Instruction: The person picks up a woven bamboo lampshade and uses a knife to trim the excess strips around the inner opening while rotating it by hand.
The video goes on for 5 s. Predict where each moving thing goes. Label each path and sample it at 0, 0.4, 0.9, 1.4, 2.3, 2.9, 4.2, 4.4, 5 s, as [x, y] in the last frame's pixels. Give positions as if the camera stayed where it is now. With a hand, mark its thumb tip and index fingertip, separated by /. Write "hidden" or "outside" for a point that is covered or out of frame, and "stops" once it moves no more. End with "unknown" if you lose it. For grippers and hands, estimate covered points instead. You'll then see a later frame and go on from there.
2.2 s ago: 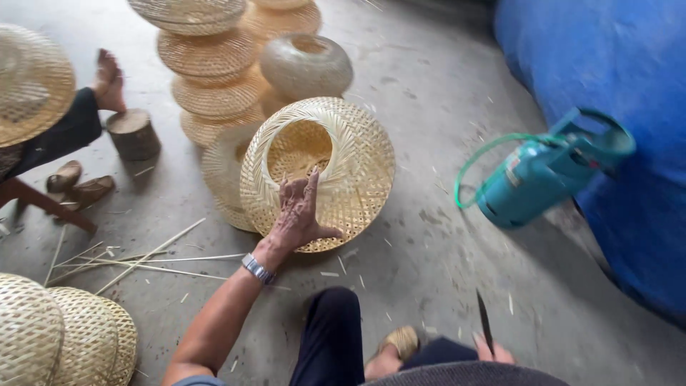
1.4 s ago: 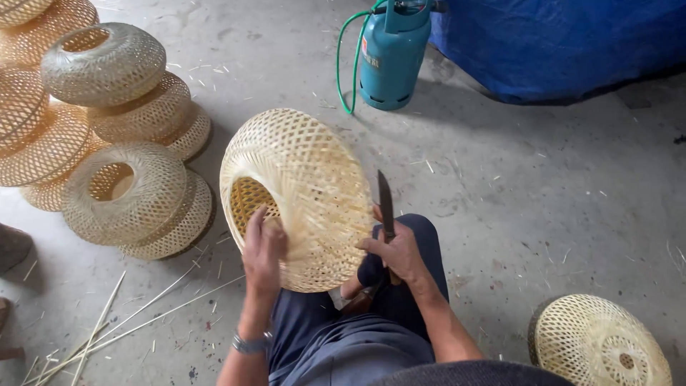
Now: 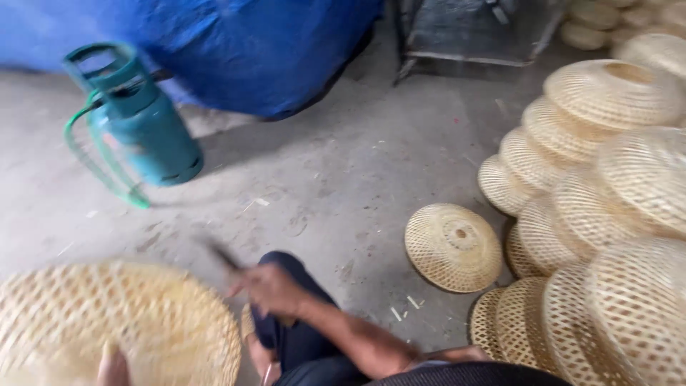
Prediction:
woven bamboo lampshade: [116, 327] [74, 356] [34, 371] [45, 378] [74, 372] [76, 369] [30, 361] [37, 361] [47, 366]
knife with wooden handle: [238, 268] [263, 247] [222, 285] [194, 275] [242, 283] [252, 264] [237, 331] [225, 333] [236, 307]
left hand: [133, 351]/[130, 346] [70, 340]/[51, 324] [13, 378]/outside [35, 367]/[26, 331] [82, 358]/[74, 322] [96, 354]/[82, 322] outside outside outside
right hand: [242, 285]/[233, 295] [237, 240]/[226, 225] [184, 322]/[167, 256] [182, 288]/[165, 259] [202, 325]/[146, 317] [209, 252]/[189, 235] [192, 311]/[178, 273] [179, 318]/[163, 276] [188, 278]/[173, 259]

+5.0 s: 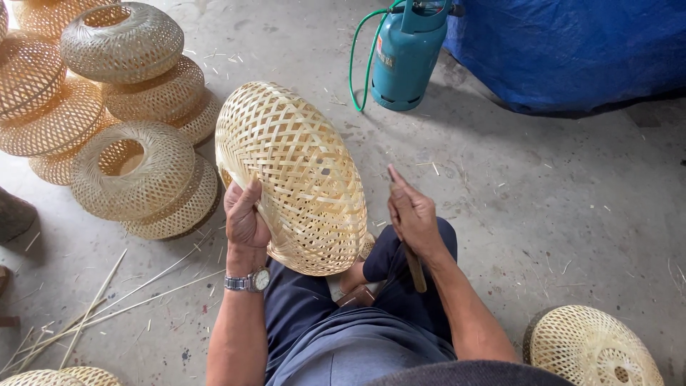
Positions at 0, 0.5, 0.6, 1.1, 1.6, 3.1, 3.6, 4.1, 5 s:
knife with wooden handle: [406, 238] [395, 241] [396, 240] [406, 236] [405, 230] [398, 258] [419, 273] [406, 262] [406, 254]
right hand: [394, 189]/[388, 168] [376, 209]/[371, 170] [376, 206]/[368, 171] [385, 201]/[377, 175] [372, 230]/[372, 177] [373, 245]/[362, 229] [389, 229]/[385, 193] [401, 202]/[395, 184] [369, 232]/[382, 191]

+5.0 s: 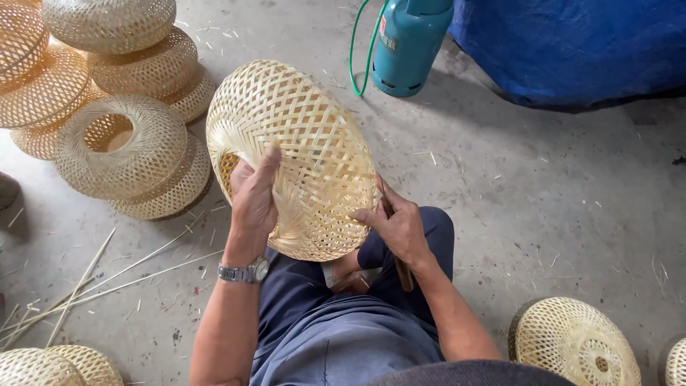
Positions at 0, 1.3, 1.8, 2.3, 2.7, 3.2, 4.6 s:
woven bamboo lampshade: [293, 161] [258, 154] [245, 160] [275, 164] [279, 165] [282, 170] [249, 168]
knife with wooden handle: [394, 236] [384, 236] [377, 235] [412, 200] [426, 194] [423, 179] [363, 245]
left hand: [275, 150]/[283, 135] [303, 164]/[284, 142] [310, 171]/[280, 153] [289, 165]/[287, 140] [298, 171]/[297, 138] [295, 173]/[296, 144] [249, 170]/[255, 157]
right hand: [358, 213]/[374, 172] [359, 193]/[366, 150] [349, 182]/[351, 150] [379, 187]/[376, 139] [362, 206]/[341, 148] [390, 154]/[383, 123] [343, 210]/[329, 202]

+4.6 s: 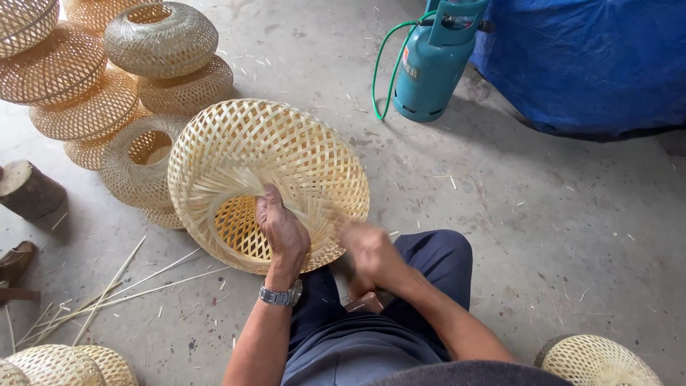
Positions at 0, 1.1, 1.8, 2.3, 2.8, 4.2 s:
knife with wooden handle: [375, 263] [384, 248] [392, 235] [377, 239] [373, 241] [379, 243]
left hand: [269, 187]/[275, 175] [262, 191]/[278, 166] [309, 176]/[295, 157] [316, 181]/[297, 159] [314, 183]/[300, 162] [308, 184]/[291, 161]
right hand: [356, 228]/[343, 220] [345, 232]/[339, 206] [363, 216]/[373, 176] [349, 217]/[353, 174] [344, 217]/[342, 179] [348, 226]/[360, 175]

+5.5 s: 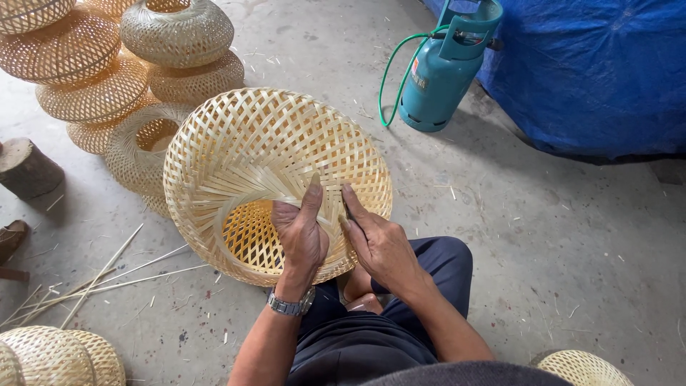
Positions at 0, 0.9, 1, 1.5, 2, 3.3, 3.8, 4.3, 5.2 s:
woven bamboo lampshade: [278, 187] [273, 184] [273, 186] [275, 189] [283, 176] [264, 183] [281, 173] [265, 157] [273, 169]
knife with wooden handle: [375, 249] [376, 247] [376, 247] [368, 250] [421, 250] [396, 252] [399, 248] [385, 247] [412, 260]
left hand: [315, 188]/[302, 166] [320, 187]/[307, 167] [320, 187]/[306, 167] [314, 189]/[302, 171] [287, 176]/[275, 159] [279, 175]/[275, 181] [271, 168]/[258, 178] [288, 176]/[270, 150] [258, 171]/[245, 190]
right hand: [344, 225]/[347, 182] [349, 225]/[359, 177] [347, 224]/[355, 177] [344, 222]/[343, 190] [413, 202]/[431, 169] [390, 207]/[400, 176] [376, 222]/[389, 182] [359, 225]/[373, 180] [401, 215]/[412, 181]

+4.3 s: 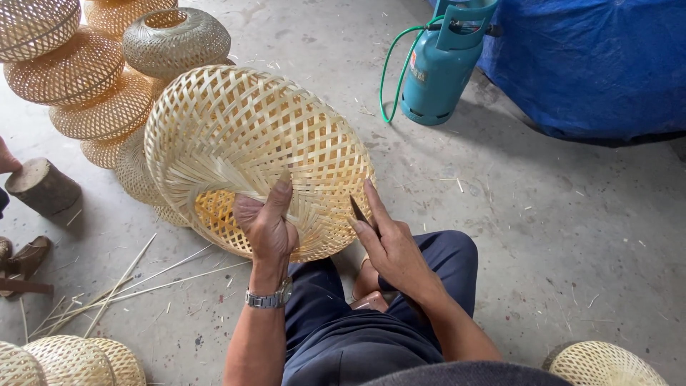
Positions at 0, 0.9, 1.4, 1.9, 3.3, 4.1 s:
woven bamboo lampshade: [260, 164] [272, 175] [251, 158] [231, 156] [327, 206] [270, 164]
knife with wooden handle: [386, 247] [416, 258] [387, 248] [382, 247] [444, 240] [391, 218]
left hand: [284, 182]/[266, 157] [258, 178]/[246, 197] [273, 185]/[251, 161] [289, 190]/[269, 173] [336, 165]/[327, 163] [309, 152]/[288, 139]
right hand: [359, 226]/[370, 181] [401, 214]/[411, 179] [360, 227]/[375, 178] [357, 216]/[362, 179] [384, 253]/[347, 238] [377, 183]/[382, 155]

